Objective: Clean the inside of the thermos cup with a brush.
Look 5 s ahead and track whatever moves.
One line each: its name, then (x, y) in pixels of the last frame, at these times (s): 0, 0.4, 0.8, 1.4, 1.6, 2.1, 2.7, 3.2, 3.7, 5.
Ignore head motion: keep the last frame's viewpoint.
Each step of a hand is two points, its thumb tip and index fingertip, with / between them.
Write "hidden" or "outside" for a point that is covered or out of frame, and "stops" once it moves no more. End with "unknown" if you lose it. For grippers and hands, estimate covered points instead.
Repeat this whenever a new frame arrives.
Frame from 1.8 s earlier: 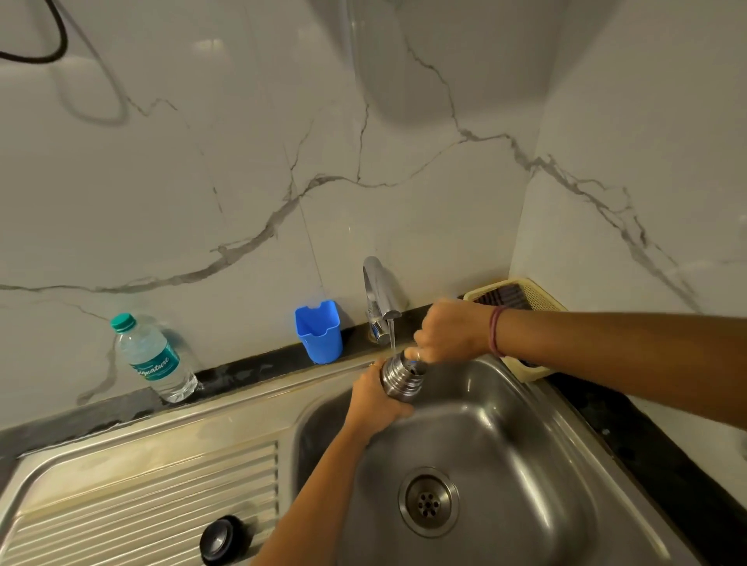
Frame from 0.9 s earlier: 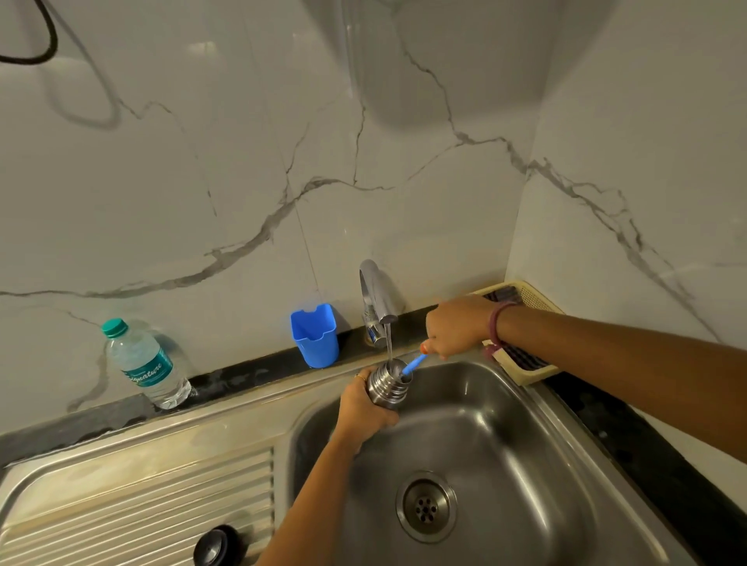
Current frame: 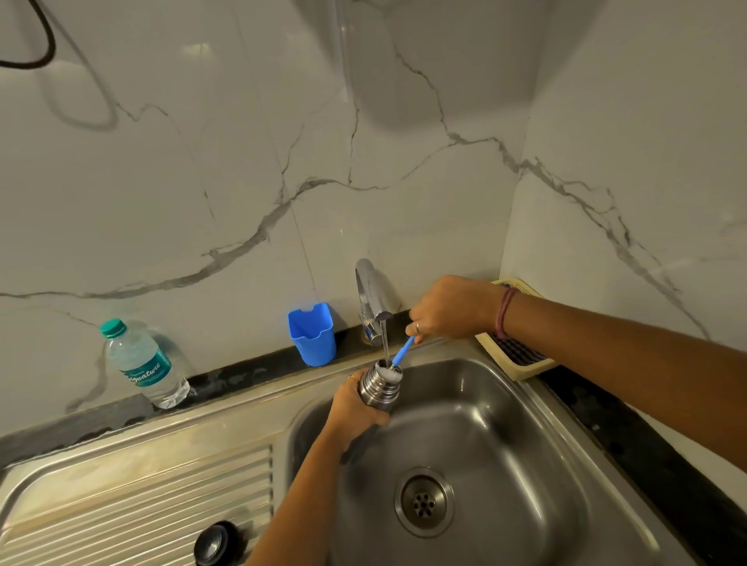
stainless steel thermos: (371, 407) (382, 399) (381, 394) (381, 400) (381, 400) (380, 399) (391, 414) (426, 425) (407, 453) (380, 435)
blue and white bottle brush: (400, 355) (408, 351) (407, 352) (407, 347) (406, 347) (405, 346) (417, 353) (456, 379) (480, 381) (479, 456)
left hand: (388, 424)/(379, 381) (404, 415)/(388, 374) (405, 413)/(385, 370) (400, 420)/(385, 380) (401, 420)/(387, 376) (402, 419)/(383, 376) (412, 432)/(398, 386) (443, 464)/(414, 391) (368, 455)/(394, 468) (348, 419)/(322, 444)
right hand: (413, 337)/(414, 329) (409, 326)/(438, 323) (407, 329)/(433, 335) (428, 317)/(399, 309) (388, 340)/(357, 323) (393, 334)/(375, 312) (396, 416)/(407, 365) (411, 422)/(432, 407) (414, 419)/(441, 416) (506, 453)/(505, 465)

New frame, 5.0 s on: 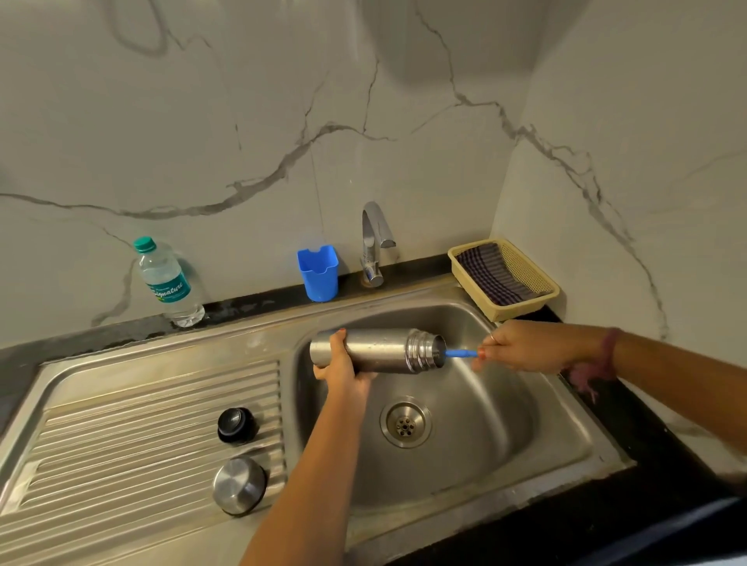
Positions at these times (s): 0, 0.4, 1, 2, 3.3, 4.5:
blue and white bottle brush: (458, 354) (450, 352) (449, 349) (449, 381) (460, 369) (446, 376)
left hand: (350, 332)/(325, 357) (344, 325)/(314, 353) (344, 333)/(311, 362) (348, 330)/(351, 347) (355, 327)/(353, 342) (376, 339)/(371, 352)
right hand: (479, 348)/(477, 363) (469, 352)/(466, 349) (486, 363)/(474, 350) (464, 374)/(460, 397) (483, 370)/(481, 370) (456, 370)/(459, 373)

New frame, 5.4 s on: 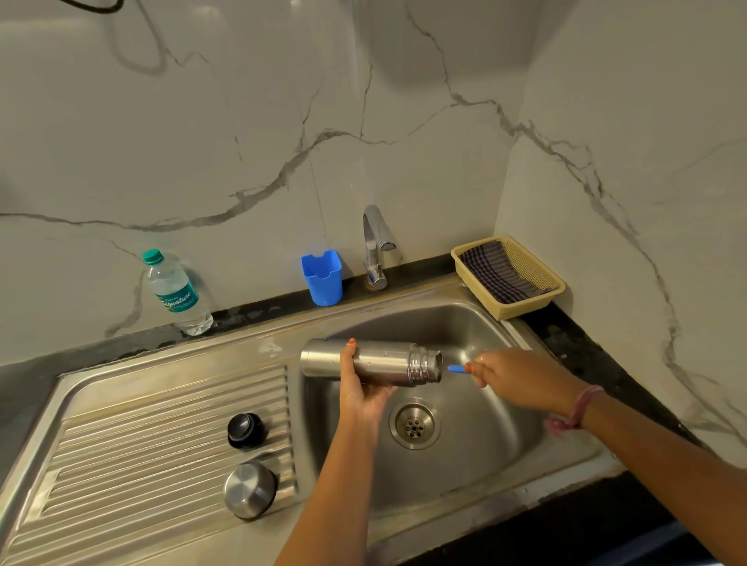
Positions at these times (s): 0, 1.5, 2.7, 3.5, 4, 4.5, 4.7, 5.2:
stainless steel thermos: (371, 362) (369, 369) (370, 358) (383, 366) (389, 365) (382, 370) (378, 369) (378, 375)
blue and white bottle brush: (454, 369) (449, 375) (448, 376) (460, 389) (463, 392) (454, 405) (457, 395) (452, 402)
left hand: (367, 343)/(370, 355) (366, 353)/(372, 361) (366, 343)/(369, 349) (386, 349)/(387, 361) (389, 354)/(389, 358) (375, 353)/(383, 368) (370, 350)/(378, 358) (369, 358)/(377, 367)
right hand: (468, 358)/(482, 383) (457, 364)/(457, 386) (459, 371)/(459, 389) (473, 384)/(474, 404) (473, 384)/(475, 396) (464, 400)/(473, 430) (465, 397)/(476, 405) (459, 400)/(471, 423)

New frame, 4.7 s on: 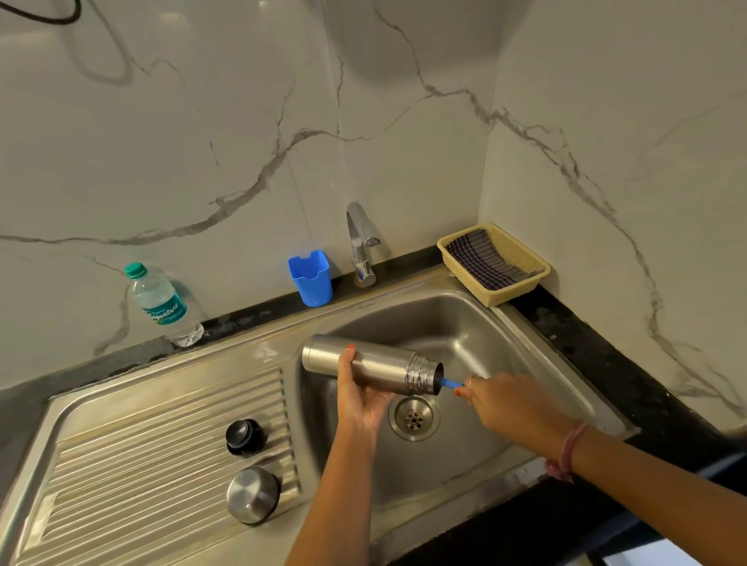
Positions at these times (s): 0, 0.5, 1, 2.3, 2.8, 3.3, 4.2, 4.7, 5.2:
stainless steel thermos: (372, 365) (372, 371) (354, 363) (372, 359) (383, 360) (389, 365) (391, 363) (391, 363) (376, 360)
blue and white bottle brush: (451, 384) (447, 391) (445, 367) (484, 326) (504, 332) (511, 340) (522, 339) (526, 334) (550, 318)
left hand: (362, 346)/(372, 354) (362, 355)/(371, 363) (343, 339)/(345, 360) (362, 336)/(366, 356) (377, 339)/(378, 358) (384, 343)/(386, 360) (383, 344)/(388, 360) (383, 340)/(387, 354) (366, 343)/(373, 358)
right hand: (458, 385)/(471, 392) (453, 389)/(467, 410) (479, 380)/(478, 367) (543, 311)/(543, 301) (569, 315)/(576, 310) (572, 323)/(582, 319) (585, 320)/(589, 321) (610, 337)/(605, 319) (638, 298)/(632, 316)

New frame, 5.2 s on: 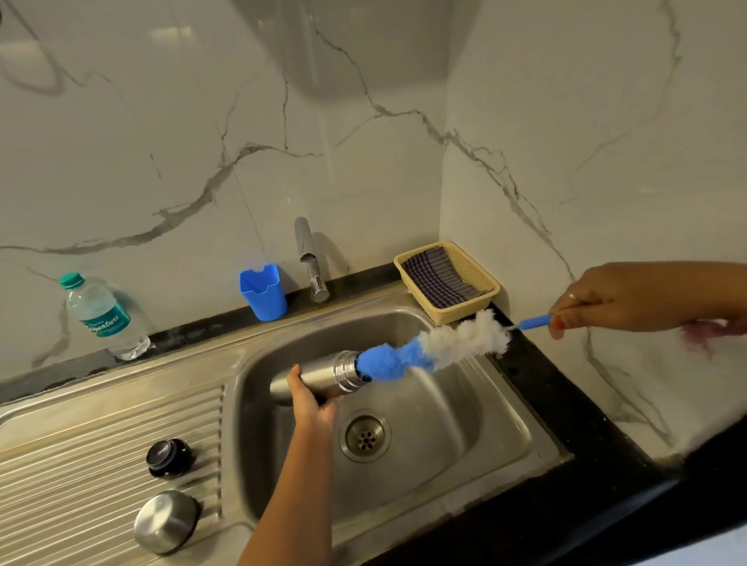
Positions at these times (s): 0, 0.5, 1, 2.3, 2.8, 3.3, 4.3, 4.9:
stainless steel thermos: (319, 378) (308, 378) (297, 377) (312, 352) (316, 362) (315, 362) (344, 318) (346, 308)
blue and white bottle brush: (467, 340) (473, 306) (447, 327) (434, 350) (438, 352) (426, 348) (423, 345) (423, 356)
left hand: (307, 361)/(319, 376) (289, 361)/(302, 374) (291, 364)/(297, 384) (335, 368)/(298, 343) (339, 383)/(302, 342) (339, 377)/(304, 339) (364, 327)/(321, 276) (363, 316)/(328, 278)
right hand: (548, 321)/(544, 340) (557, 299)/(548, 307) (510, 344)/(508, 349) (491, 378)/(488, 366) (489, 394)/(482, 395) (456, 383)/(459, 380) (442, 378)/(445, 400) (444, 388)/(446, 406)

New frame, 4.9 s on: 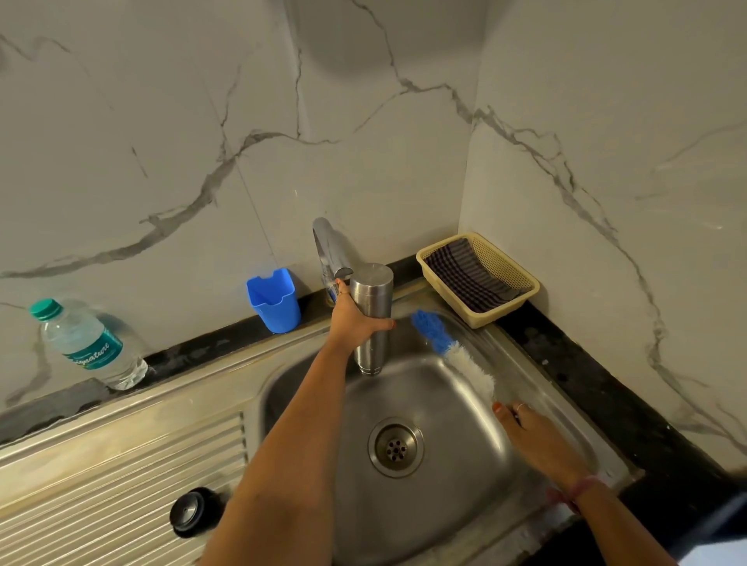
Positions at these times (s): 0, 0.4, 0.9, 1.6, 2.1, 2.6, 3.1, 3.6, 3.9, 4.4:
stainless steel thermos: (372, 316) (368, 318) (366, 320) (361, 345) (347, 382) (339, 381) (335, 380) (345, 383) (344, 383) (354, 376)
blue and white bottle brush: (468, 369) (468, 373) (467, 378) (469, 374) (427, 360) (417, 354) (438, 354) (437, 345) (436, 344) (442, 339)
left hand: (395, 326)/(348, 282) (390, 327)/(355, 289) (388, 331)/(355, 289) (382, 358)/(353, 316) (373, 386)/(342, 344) (366, 379)/(335, 335) (363, 379)/(331, 336) (369, 382)/(342, 338) (372, 378)/(344, 337) (368, 360)/(341, 337)
right hand: (496, 405)/(499, 423) (497, 411)/(501, 431) (497, 414)/(500, 435) (501, 417)/(493, 415) (465, 389)/(455, 378) (461, 380)/(448, 383) (486, 379)/(472, 377) (479, 365)/(466, 374) (481, 364)/(469, 376) (479, 374)/(462, 389)

